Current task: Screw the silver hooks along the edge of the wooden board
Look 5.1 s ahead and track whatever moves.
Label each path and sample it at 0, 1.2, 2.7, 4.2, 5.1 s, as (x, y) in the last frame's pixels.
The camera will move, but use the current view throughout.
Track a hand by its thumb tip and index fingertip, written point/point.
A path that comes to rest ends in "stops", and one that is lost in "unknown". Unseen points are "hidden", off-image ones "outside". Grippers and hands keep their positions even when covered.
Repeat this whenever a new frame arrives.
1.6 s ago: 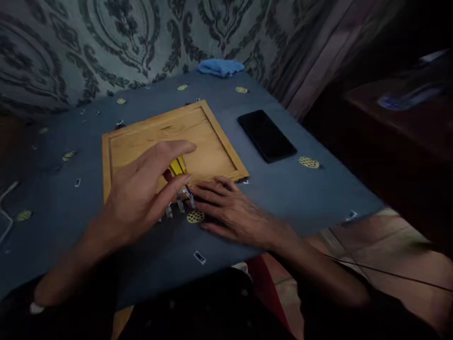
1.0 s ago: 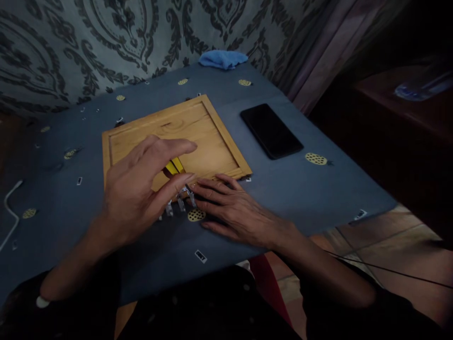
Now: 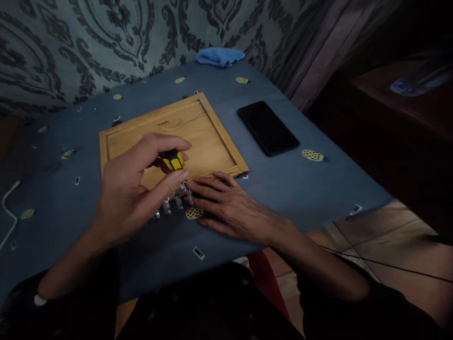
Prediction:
yellow and black screwdriver: (176, 165) hidden (156, 159) (163, 172) (156, 163)

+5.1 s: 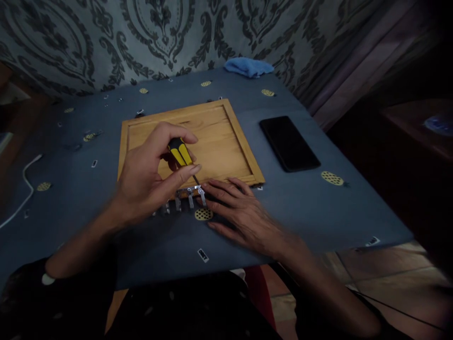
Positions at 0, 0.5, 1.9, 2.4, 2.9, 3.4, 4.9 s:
yellow and black screwdriver: (184, 159) (190, 163) (198, 168) (209, 160) (217, 162) (233, 154) (222, 158)
left hand: (199, 167)/(197, 144) (201, 170)/(201, 152) (203, 179)/(204, 160) (201, 205)/(198, 160) (203, 203)/(198, 156) (204, 204)/(198, 159) (206, 207)/(201, 166)
right hand: (208, 221)/(197, 202) (208, 221)/(198, 203) (197, 181)/(186, 165) (195, 175)/(188, 165) (192, 179)/(192, 165) (217, 160)/(210, 151) (207, 167)/(201, 167)

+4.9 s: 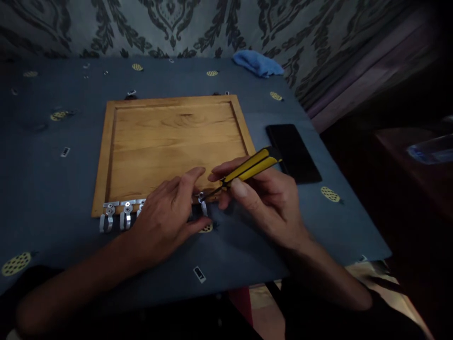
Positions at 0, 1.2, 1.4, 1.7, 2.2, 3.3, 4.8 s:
yellow and black screwdriver: (244, 171) (241, 177) (229, 170) (266, 150) (254, 170) (246, 175) (233, 180)
left hand: (204, 217)/(206, 171) (204, 211)/(201, 180) (203, 210)/(196, 188) (205, 212)/(197, 173) (204, 212)/(199, 172) (206, 211)/(199, 184) (199, 210)/(197, 190)
right hand: (225, 181)/(212, 177) (220, 181)/(246, 188) (194, 167)/(261, 178) (233, 130)/(279, 152) (243, 122)/(258, 161) (225, 177)/(243, 182) (220, 209)/(235, 196)

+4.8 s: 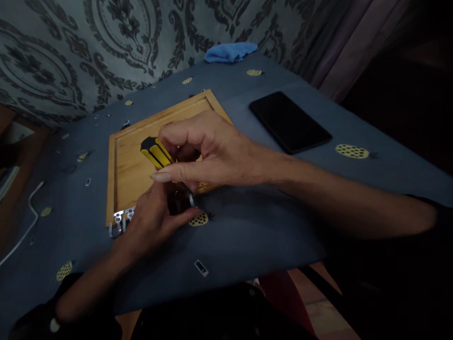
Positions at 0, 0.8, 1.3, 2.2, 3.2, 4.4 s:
yellow and black screwdriver: (160, 158) (172, 143) (171, 153) (194, 166) (183, 162) (180, 170)
left hand: (193, 205)/(180, 185) (198, 207)/(181, 172) (197, 208)/(185, 176) (197, 209)/(187, 172) (199, 208)/(191, 179) (199, 209)/(192, 179)
right hand: (138, 180)/(182, 174) (151, 150)/(187, 151) (155, 163)/(181, 164) (176, 178)/(182, 176) (173, 164)/(179, 165) (174, 185)/(178, 189)

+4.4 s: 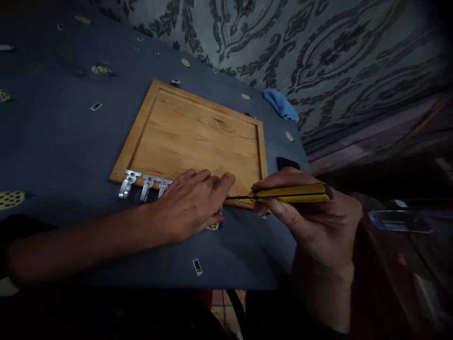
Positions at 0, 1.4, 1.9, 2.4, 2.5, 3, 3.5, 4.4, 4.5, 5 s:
yellow and black screwdriver: (285, 195) (307, 205) (300, 202) (293, 199) (292, 199) (289, 204) stops
right hand: (259, 199)/(259, 204) (289, 200)/(286, 200) unknown

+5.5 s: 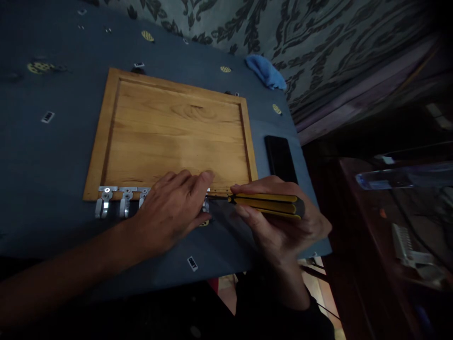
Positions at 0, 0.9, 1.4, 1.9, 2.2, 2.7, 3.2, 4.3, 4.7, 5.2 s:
yellow and black screwdriver: (260, 203) (308, 196) (269, 197) (265, 197) (264, 197) (262, 194) hidden (266, 197) stops
right hand: (232, 197)/(238, 193) (287, 186)/(272, 184) (247, 194)/(251, 186) (246, 197)/(242, 187) (242, 195)/(240, 186) (237, 196)/(235, 187) unknown

